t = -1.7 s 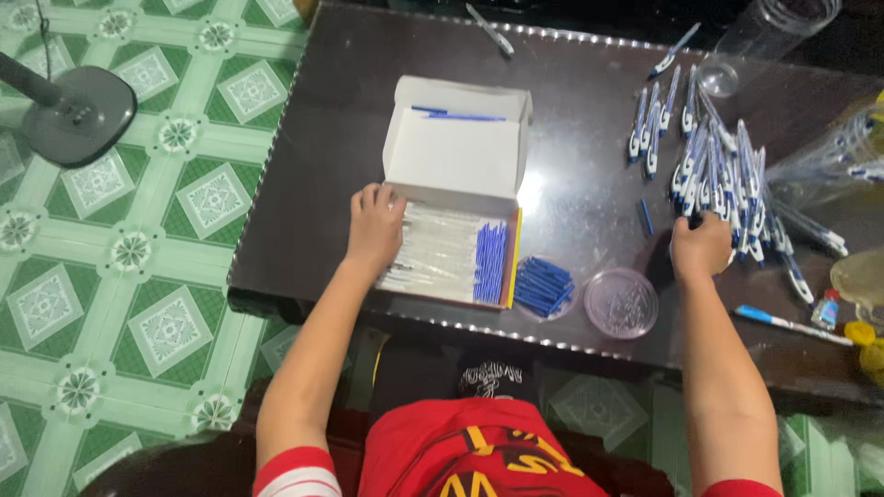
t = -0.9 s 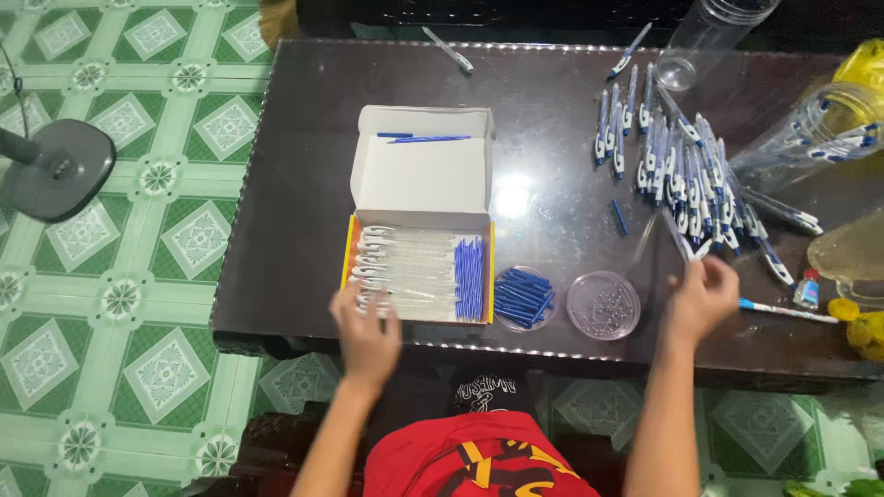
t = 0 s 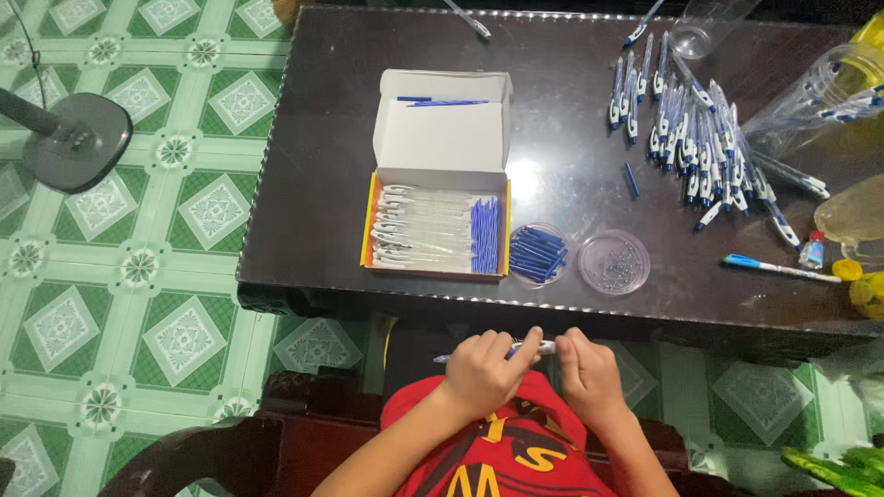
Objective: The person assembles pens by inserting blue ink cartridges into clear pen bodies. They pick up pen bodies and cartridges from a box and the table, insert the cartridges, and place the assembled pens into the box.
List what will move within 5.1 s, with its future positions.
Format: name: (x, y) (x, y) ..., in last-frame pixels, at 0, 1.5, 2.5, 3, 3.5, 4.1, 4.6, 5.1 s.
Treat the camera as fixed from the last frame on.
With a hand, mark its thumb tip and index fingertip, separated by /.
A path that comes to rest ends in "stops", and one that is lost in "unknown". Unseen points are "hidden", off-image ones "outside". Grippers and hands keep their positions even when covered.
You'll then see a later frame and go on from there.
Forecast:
clear pen with white clip: (500, 352) (497, 335) (447, 329) (364, 351) (383, 354) hidden hidden hidden
left hand: (538, 356)/(538, 332) (503, 327)/(526, 315) (483, 346)/(498, 329) (409, 335)/(434, 311) (426, 336)/(448, 315) (605, 277)/(615, 265) (496, 196)/(501, 184) (403, 191)/(399, 181)
right hand: (563, 343)/(569, 364) (554, 266)/(556, 256) (508, 327)/(508, 330) (529, 196)/(528, 211) (486, 224)/(498, 196) (713, 368)/(722, 359) (666, 319)/(665, 312) (680, 193)/(692, 188)

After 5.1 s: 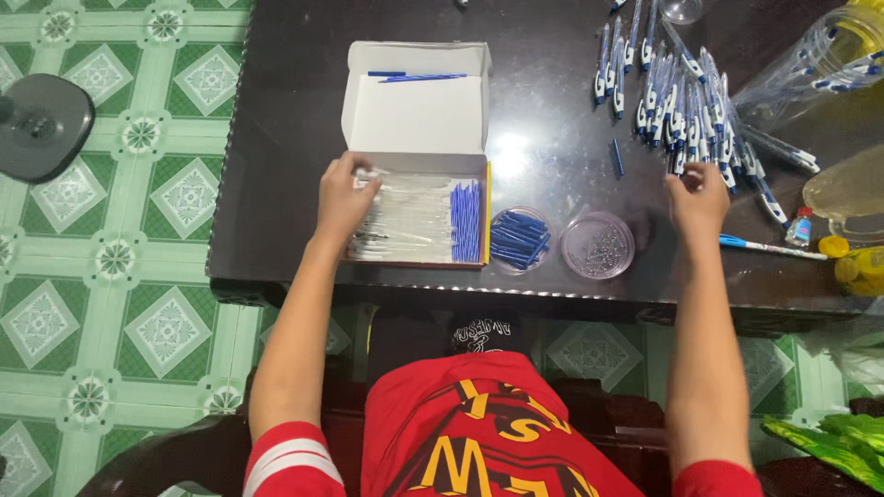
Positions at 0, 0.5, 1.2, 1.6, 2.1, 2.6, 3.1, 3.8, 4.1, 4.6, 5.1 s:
clear pen with white clip: (680, 149) (661, 118) (645, 251) (501, 343) (475, 362) (443, 333) (440, 339) (439, 322) (438, 328) (450, 316) (417, 316)
blue plastic pen tube: hidden hidden hidden hidden hidden hidden (517, 306) (529, 244) hidden hidden hidden
left hand: (378, 179)/(372, 169) (375, 199)/(380, 185) (568, 313)/(592, 305) (543, 354)/(530, 345) (494, 369)/(492, 392) (487, 335)/(508, 310) (466, 335)/(477, 321) (463, 314)/(477, 299) (483, 328)/(491, 313) (486, 325)/(483, 322) (462, 320)/(479, 306)
right hand: (669, 173)/(681, 167) (654, 142)/(663, 146) (667, 293)/(641, 305) (568, 341)/(568, 363) (510, 354)/(523, 371) (504, 317)/(517, 343) (536, 296)/(544, 319) (532, 240)/(537, 234) (519, 294)/(511, 283) (495, 312)/(485, 296) (560, 287)/(559, 280)

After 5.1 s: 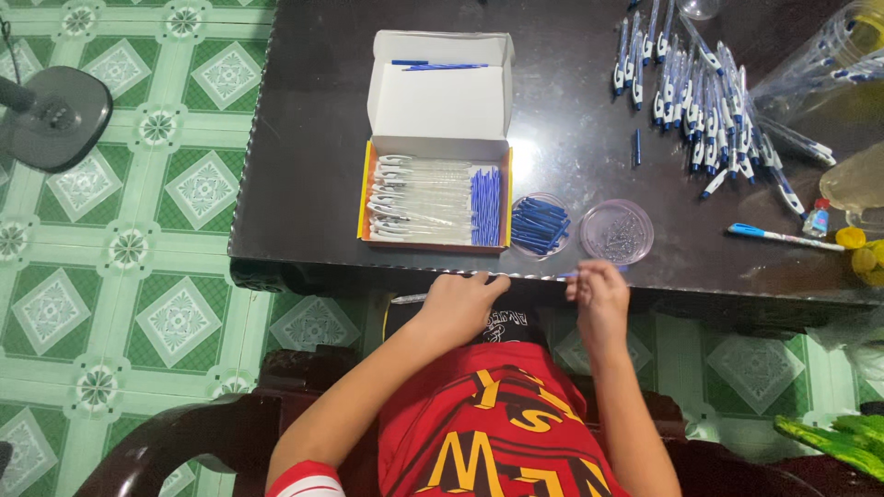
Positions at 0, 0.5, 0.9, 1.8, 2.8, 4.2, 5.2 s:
clear pen with white clip: (442, 293) (414, 323) (444, 299) (478, 298) (410, 172) hidden hidden
clear pen with white clip: hidden hidden hidden hidden hidden (683, 112) (517, 318)
blue ink refill: (547, 279) (482, 198) hidden hidden hidden hidden hidden
left hand: (486, 298)/(503, 285) (454, 311)/(461, 301) (485, 297)/(493, 285) (508, 313)/(506, 314) (385, 200)/(400, 173) (398, 189)/(400, 177) (553, 324)/(542, 301)
right hand: (582, 269)/(581, 262) (497, 205)/(486, 195) (516, 265)/(507, 257) (514, 303)/(506, 292) (615, 242)/(605, 232) (677, 124)/(682, 141) (584, 295)/(588, 337)

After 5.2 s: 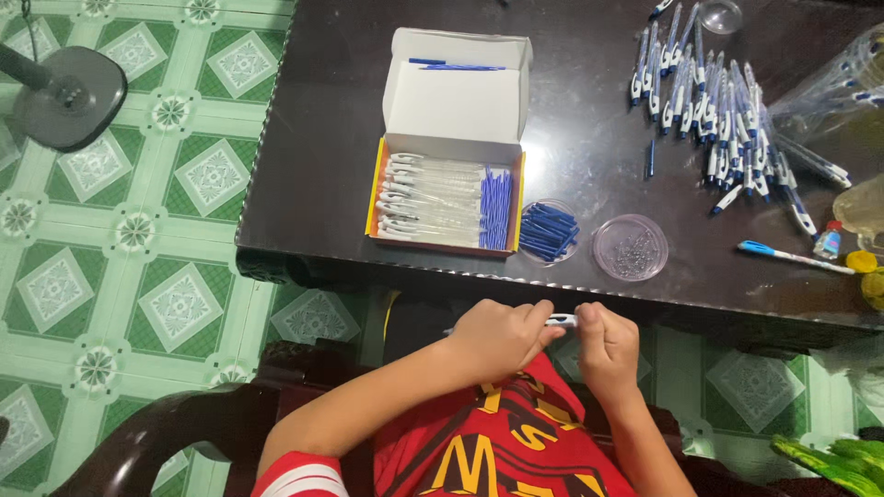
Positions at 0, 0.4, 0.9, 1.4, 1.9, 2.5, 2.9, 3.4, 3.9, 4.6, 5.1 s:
clear pen with white clip: (518, 324) (519, 351) (497, 331) (516, 290) (618, 329) (595, 335) (589, 333) (586, 336) (588, 338) (578, 324) (577, 323)
small bunch of blue refills and a tube: (456, 66) (456, 66) (456, 66) (456, 66) (456, 66) (481, 93) (483, 92) (488, 92) (581, 35) (621, 105) (621, 105)
left hand: (555, 333)/(544, 309) (531, 341)/(529, 386) (507, 321)/(513, 355) (519, 300)/(509, 283) (450, 83)/(447, 55) (462, 102)/(457, 98) (454, 105)/(461, 106) (451, 109)/(459, 103) (536, 96)/(554, 79) (605, 82)/(598, 82) (562, 278)/(587, 203)
right hand: (588, 305)/(589, 348) (561, 333)/(562, 353) (551, 305)/(525, 289) (535, 253)/(502, 264) (597, 309)/(588, 330) (578, 324)/(575, 336) (573, 320)/(568, 330) (570, 323)/(565, 334) (575, 329)/(570, 337) (561, 315)/(559, 324) (560, 312)/(555, 319)

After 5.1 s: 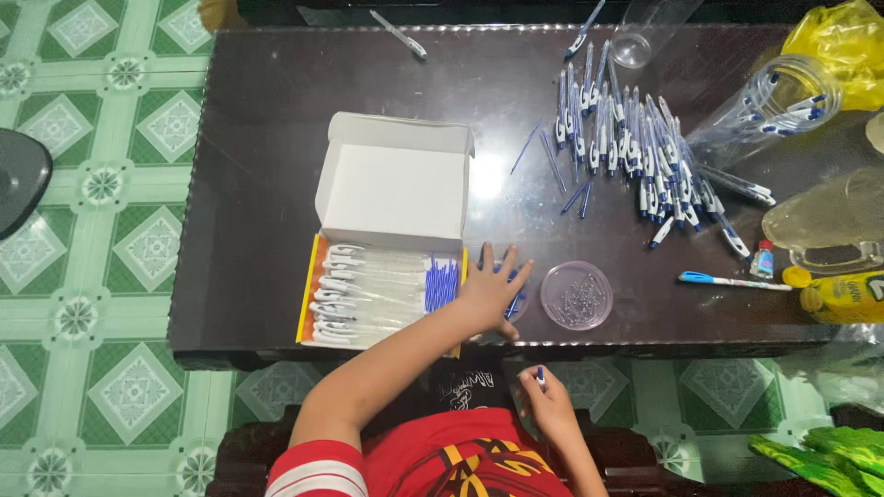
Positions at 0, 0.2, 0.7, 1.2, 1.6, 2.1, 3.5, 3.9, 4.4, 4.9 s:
clear pen with white clip: (541, 382) (551, 380) (550, 380) (560, 386) (554, 403) (551, 392) (535, 405) (546, 404) (577, 434) (582, 442)
round pink plastic dish: (497, 294) (499, 291) (471, 231) (404, 190) (398, 185) (396, 183) (399, 186) (398, 182) (497, 221) (520, 256)
pile of blue plastic pen tubes: (506, 295) (506, 289) (481, 230) (414, 185) (395, 183) (398, 183) (408, 170) stops
left hand: (519, 343)/(533, 261) (522, 324)/(530, 266) (504, 253)/(511, 203) (430, 202)/(436, 173) (436, 182)/(415, 194) (411, 147)/(420, 179) (409, 164)/(400, 159) (394, 150)/(395, 157) (490, 185)/(476, 191) (557, 261)/(537, 213)
right hand: (524, 372)/(520, 381) (532, 370)/(528, 376) (531, 370)/(528, 378) (543, 372)/(539, 378) (536, 379)/(533, 386) (533, 381)/(529, 386) (518, 400)/(520, 410) (529, 396)/(528, 403) (581, 382)/(564, 394) (602, 394)/(577, 406)

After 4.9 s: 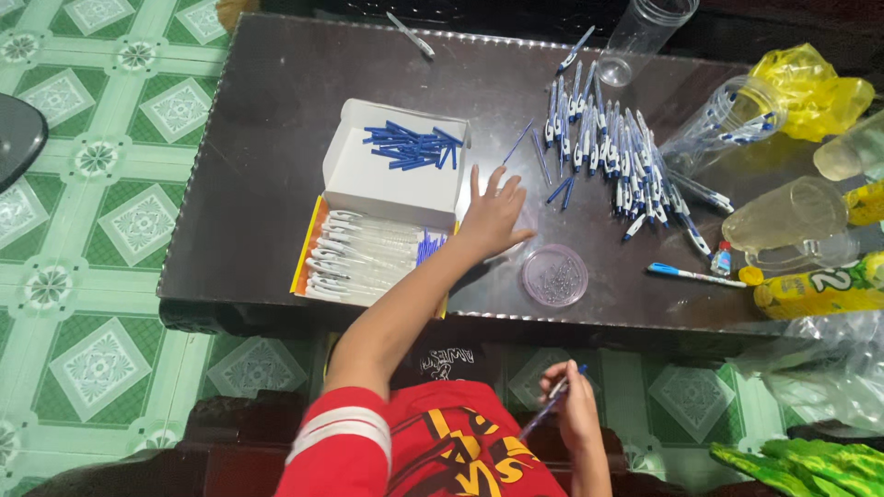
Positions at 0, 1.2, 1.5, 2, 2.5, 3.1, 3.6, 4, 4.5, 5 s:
clear pen with white clip: (550, 403) (468, 389) (454, 418) (463, 401) (493, 376) (482, 371) (482, 338) (493, 334) (477, 334) (482, 346)
left hand: (536, 235)/(522, 192) (467, 393)/(458, 382) (449, 420)/(430, 417) (449, 389)/(434, 411) (432, 346)/(420, 360) (412, 338)/(395, 346) (429, 309)/(423, 308) (437, 290)/(432, 313) (449, 304)/(439, 315) (431, 297)/(422, 316)
right hand: (570, 360)/(547, 372) (476, 389)/(474, 401) (462, 418)/(466, 434) (455, 404)/(453, 401) (445, 366)/(442, 344) (443, 360)/(435, 349) (439, 325)/(429, 310) (450, 310)/(439, 302) (452, 324)/(448, 336) (437, 329)/(436, 317)

